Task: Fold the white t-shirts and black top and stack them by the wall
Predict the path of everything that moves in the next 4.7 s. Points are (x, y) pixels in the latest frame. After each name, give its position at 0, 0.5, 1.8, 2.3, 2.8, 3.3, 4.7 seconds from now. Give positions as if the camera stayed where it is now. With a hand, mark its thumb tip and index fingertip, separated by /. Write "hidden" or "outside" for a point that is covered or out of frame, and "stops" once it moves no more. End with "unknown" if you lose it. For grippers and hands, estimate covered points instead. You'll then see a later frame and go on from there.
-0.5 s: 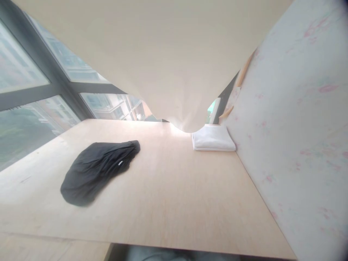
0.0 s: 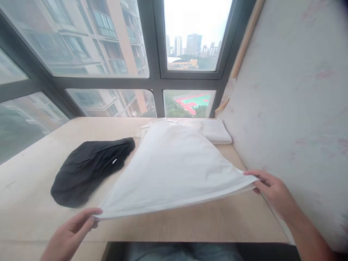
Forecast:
white t-shirt with small chest lettering: (175, 168) (175, 177) (166, 169) stops
left hand: (94, 214)/(100, 214) (112, 238)/(115, 230) (140, 140)/(138, 140) (129, 143)/(126, 143) (132, 133)/(129, 134) (128, 137)/(125, 138) (137, 146)/(136, 149)
right hand: (250, 181)/(244, 176) (245, 215)/(240, 211) (160, 155)/(158, 155) (162, 156)/(159, 156) (162, 155)/(159, 156) (162, 155)/(159, 156) (153, 133)/(154, 133)

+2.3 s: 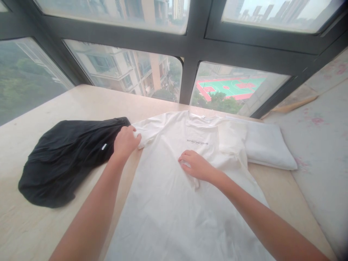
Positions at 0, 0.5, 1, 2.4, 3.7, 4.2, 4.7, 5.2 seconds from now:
white t-shirt with small chest lettering: (188, 186) (186, 182) (187, 182) (187, 180) (191, 185) (210, 189) (210, 190) (198, 187)
left hand: (139, 135)/(136, 132) (145, 119)/(140, 119) (139, 125)/(135, 125) (149, 141)/(147, 144) unknown
right hand: (183, 165)/(179, 165) (183, 163)/(178, 163) (183, 163)/(179, 163) (173, 124)/(173, 123) (166, 115)/(166, 110) (193, 123)/(195, 119) (182, 127)/(182, 121) (162, 131)/(165, 123)

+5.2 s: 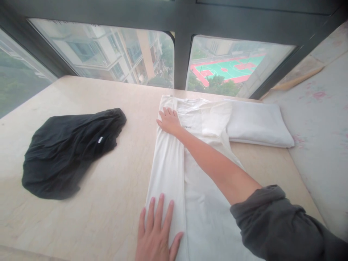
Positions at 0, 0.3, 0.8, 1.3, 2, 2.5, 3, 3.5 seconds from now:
white t-shirt with small chest lettering: (197, 170) (187, 168) (191, 169) (189, 167) (180, 162) (180, 160) (183, 158) (182, 157)
left hand: (174, 227)/(173, 202) (162, 224)/(160, 200) (164, 231)/(164, 206) (159, 224)/(162, 201) (202, 213)/(206, 195) (221, 211)/(223, 191) (202, 125)/(195, 117) (214, 127)/(214, 119)
right hand: (158, 120)/(160, 112) (149, 118)/(152, 110) (182, 121)/(183, 113) (183, 117)/(183, 110) (203, 108)/(201, 109) (202, 103)/(201, 104) (204, 100)/(202, 100) (235, 97)/(235, 100)

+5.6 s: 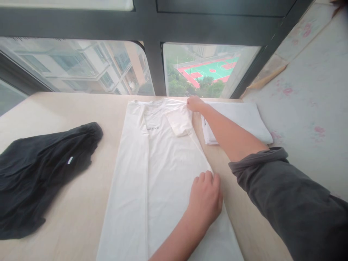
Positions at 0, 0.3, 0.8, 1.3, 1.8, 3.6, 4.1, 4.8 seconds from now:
white t-shirt with small chest lettering: (164, 170) (162, 166) (162, 167) (164, 169) (159, 168) (156, 164) (156, 166) (154, 169)
left hand: (220, 194)/(218, 186) (218, 204)/(212, 176) (223, 204)/(216, 178) (143, 169)/(138, 156) (136, 169)/(131, 157) unknown

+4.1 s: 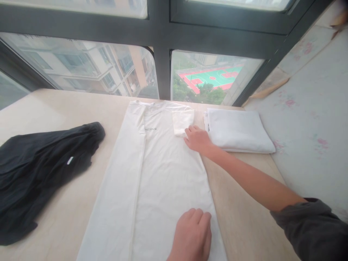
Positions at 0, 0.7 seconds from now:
right hand: (185, 138)/(185, 135) (197, 129)/(192, 128)

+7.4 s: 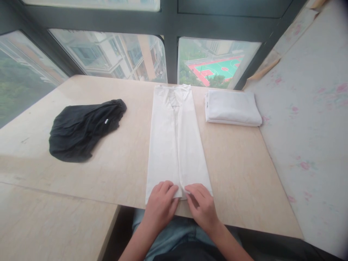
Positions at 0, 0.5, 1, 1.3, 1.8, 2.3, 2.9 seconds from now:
left hand: (175, 197)/(179, 192) (175, 198)/(180, 195) (164, 197)/(172, 192) (163, 199)/(170, 194) (168, 199)/(174, 195) (168, 197)/(174, 194) (170, 209)/(169, 191)
right hand: (190, 194)/(185, 190) (192, 192)/(188, 188) (192, 195)/(186, 191) (189, 197)/(180, 194) (187, 197)/(180, 192) (188, 200)/(179, 197) (196, 211)/(191, 193)

